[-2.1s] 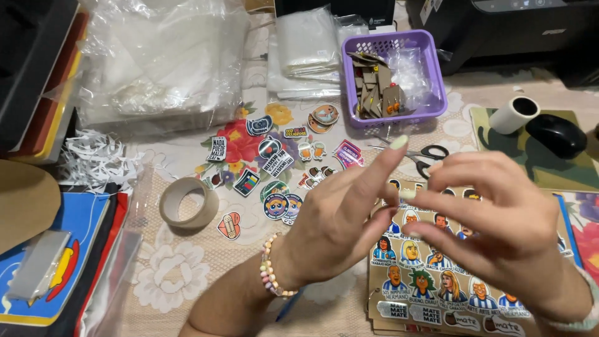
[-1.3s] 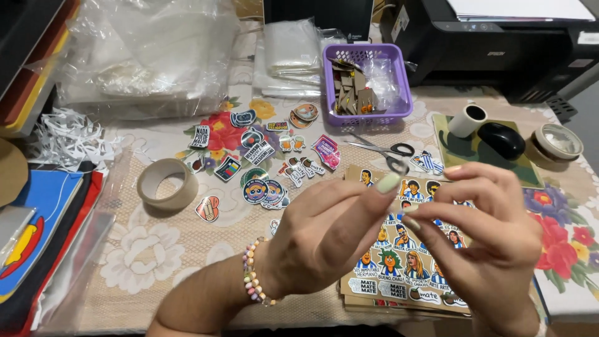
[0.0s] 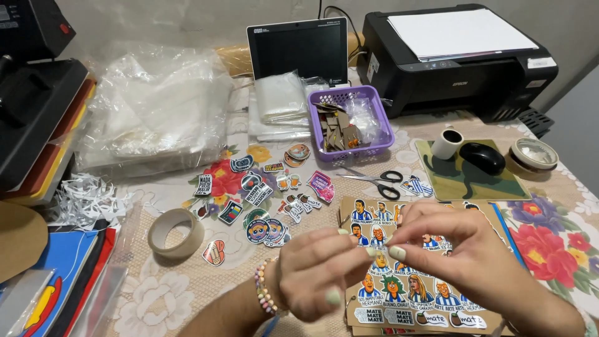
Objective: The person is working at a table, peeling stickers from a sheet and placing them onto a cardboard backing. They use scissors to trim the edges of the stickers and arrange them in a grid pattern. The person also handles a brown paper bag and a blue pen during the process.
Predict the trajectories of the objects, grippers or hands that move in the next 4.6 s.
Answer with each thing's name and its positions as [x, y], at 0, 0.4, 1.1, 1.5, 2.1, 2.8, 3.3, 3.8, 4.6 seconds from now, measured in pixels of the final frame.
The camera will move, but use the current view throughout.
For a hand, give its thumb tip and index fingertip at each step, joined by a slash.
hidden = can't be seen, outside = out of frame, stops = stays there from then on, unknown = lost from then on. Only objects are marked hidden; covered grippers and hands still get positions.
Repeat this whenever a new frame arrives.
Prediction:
black-handled scissors: [373, 180] [373, 180] [373, 180] [373, 180] [373, 180] [370, 181] [378, 184] [381, 217] [357, 219]
small piece of clear tape: [382, 251] [380, 245] [383, 253] [381, 240] [368, 223] [333, 187] [317, 178] [319, 178] [321, 183]
left hand: [370, 280]/[341, 287] [373, 244]/[327, 182] [371, 257]/[360, 181] [371, 251]/[327, 156] [359, 224]/[316, 160] [325, 192]/[294, 139] [310, 183]/[273, 131] [311, 186]/[278, 131] [316, 186]/[281, 139]
right hand: [389, 252]/[389, 256] [387, 261]/[388, 246] [407, 257]/[399, 263] [390, 249]/[394, 240] [380, 224]/[372, 220] [385, 197]/[372, 182] [396, 188]/[382, 180] [367, 255]/[366, 227] [343, 251]/[358, 230]

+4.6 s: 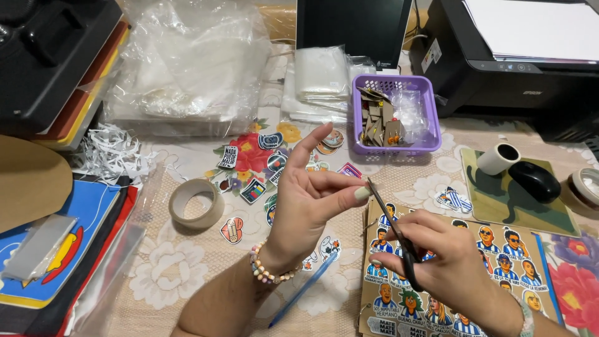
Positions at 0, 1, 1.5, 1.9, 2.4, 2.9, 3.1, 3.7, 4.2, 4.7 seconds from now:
black-handled scissors: [395, 230] [422, 269] [500, 180] [438, 186] [469, 162] [446, 186] [445, 187] [459, 193] [413, 256] [423, 292]
small piece of clear tape: [370, 188] [370, 206] [384, 223] [386, 197] [398, 198] [398, 218] [399, 224] [402, 215] [393, 222] [395, 234]
left hand: [366, 193]/[330, 128] [367, 215]/[355, 126] [381, 234]/[398, 179] [377, 202]/[380, 189] [364, 192]/[360, 175] [377, 223]/[380, 256] [383, 223]/[392, 287] [392, 216]/[387, 212] [382, 222]/[383, 222] [386, 234]/[388, 228]
right hand: [375, 262]/[395, 243] [475, 320]/[428, 311] [442, 226]/[454, 183] [400, 212]/[408, 193] [406, 203]/[439, 202] [407, 216]/[428, 203] [407, 220]/[429, 206] [413, 227]/[426, 218] [419, 252]/[411, 235] [421, 276]/[416, 259]

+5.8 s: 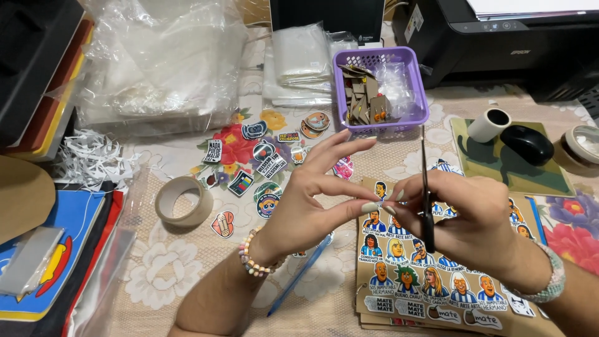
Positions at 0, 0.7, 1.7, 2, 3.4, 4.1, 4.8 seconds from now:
black-handled scissors: [426, 195] [435, 166] [400, 230] [400, 231] [426, 273] [402, 158] [409, 155]
small piece of clear tape: [382, 203] [383, 196] [370, 189] [371, 190] [359, 211] hidden hidden
left hand: [373, 202]/[379, 194] [373, 192]/[376, 180] [364, 191]/[365, 188] [366, 191]/[367, 190] [359, 214]/[350, 131] [260, 176]/[177, 77] [255, 161]/[270, 126]
right hand: [389, 212]/[403, 204] [394, 201]/[408, 192] [375, 274]/[395, 254] [375, 273]/[400, 261] [482, 323]/[433, 320] [414, 160]/[407, 161] [331, 184]/[331, 179]

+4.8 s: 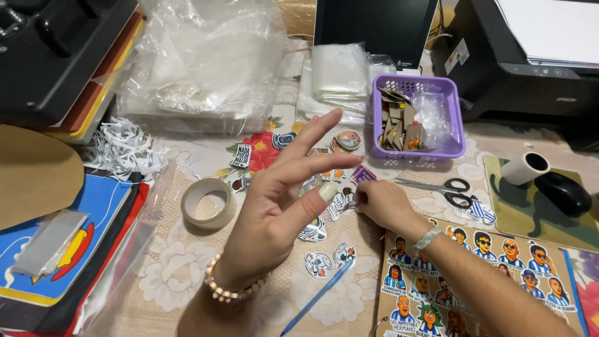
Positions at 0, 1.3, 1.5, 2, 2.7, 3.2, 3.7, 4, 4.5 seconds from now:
white mate sticker: [356, 198] [572, 290] [554, 293] [523, 312] outside outside outside outside outside
left hand: [332, 192]/[355, 159] [425, 242]/[433, 250] [427, 254]/[434, 257] [460, 279]/[465, 278] [488, 316]/[492, 312] outside outside outside outside/[549, 305]
right hand: [360, 208]/[360, 202] [458, 296]/[450, 273] [450, 279]/[450, 266] [517, 333]/[496, 315] outside outside outside outside [551, 336]/[565, 327]

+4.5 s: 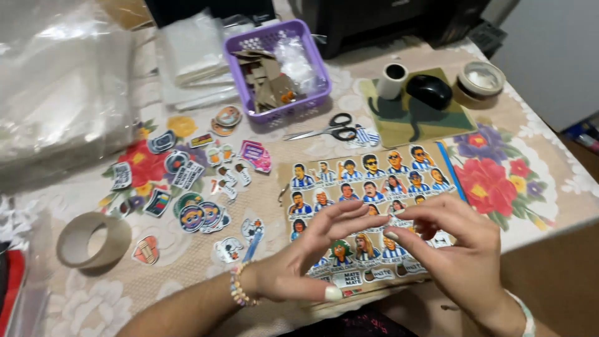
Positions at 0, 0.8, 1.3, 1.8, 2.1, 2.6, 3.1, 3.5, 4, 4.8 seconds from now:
white mate sticker: [227, 178] [227, 178] [227, 178] [227, 178] [232, 178] [226, 169] [283, 254] [290, 253] [289, 243] [466, 224]
left hand: [340, 292]/[361, 208] [217, 227]/[207, 209] [228, 194]/[222, 192] [226, 194]/[222, 186] [223, 172]/[221, 168] [229, 168]/[223, 175] [264, 276]/[233, 292] [172, 324]/[284, 270] [271, 250]/[281, 251] [365, 240]/[363, 240]
right hand: [391, 230]/[399, 218] [274, 210]/[269, 208] [317, 210]/[308, 197] [309, 236]/[301, 227] [317, 241]/[309, 231] [315, 251]/[304, 230] [285, 289]/[289, 273] [295, 262]/[280, 260] [301, 260]/[281, 251] [466, 230]/[472, 220]

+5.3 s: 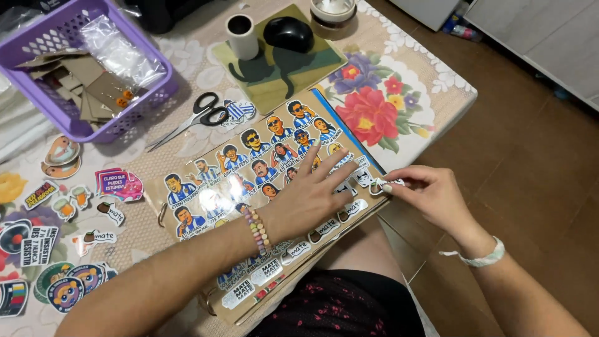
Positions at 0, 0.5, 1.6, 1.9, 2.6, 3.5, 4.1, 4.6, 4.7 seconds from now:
white mate sticker: [384, 186] [376, 194] [337, 140] [289, 157] [374, 186] [428, 162] [417, 158] [408, 155] [403, 170]
cardboard page covered with stickers: [267, 197] [267, 197] [267, 197] [267, 197] [267, 197] [265, 195] [260, 194] [252, 201] [238, 217]
left hand: [345, 205]/[347, 197] [352, 208]/[354, 202] [39, 256]/[6, 240] [138, 286]/[134, 288] [359, 224]/[355, 211] [363, 204]/[354, 196] [355, 186]/[345, 179] [318, 187]/[319, 186] [298, 195]/[293, 184]
right hand: [387, 189]/[386, 177] [383, 196]/[379, 184] [339, 146]/[337, 137] [304, 168]/[294, 156] [382, 191]/[381, 184] [427, 167]/[432, 147] unknown

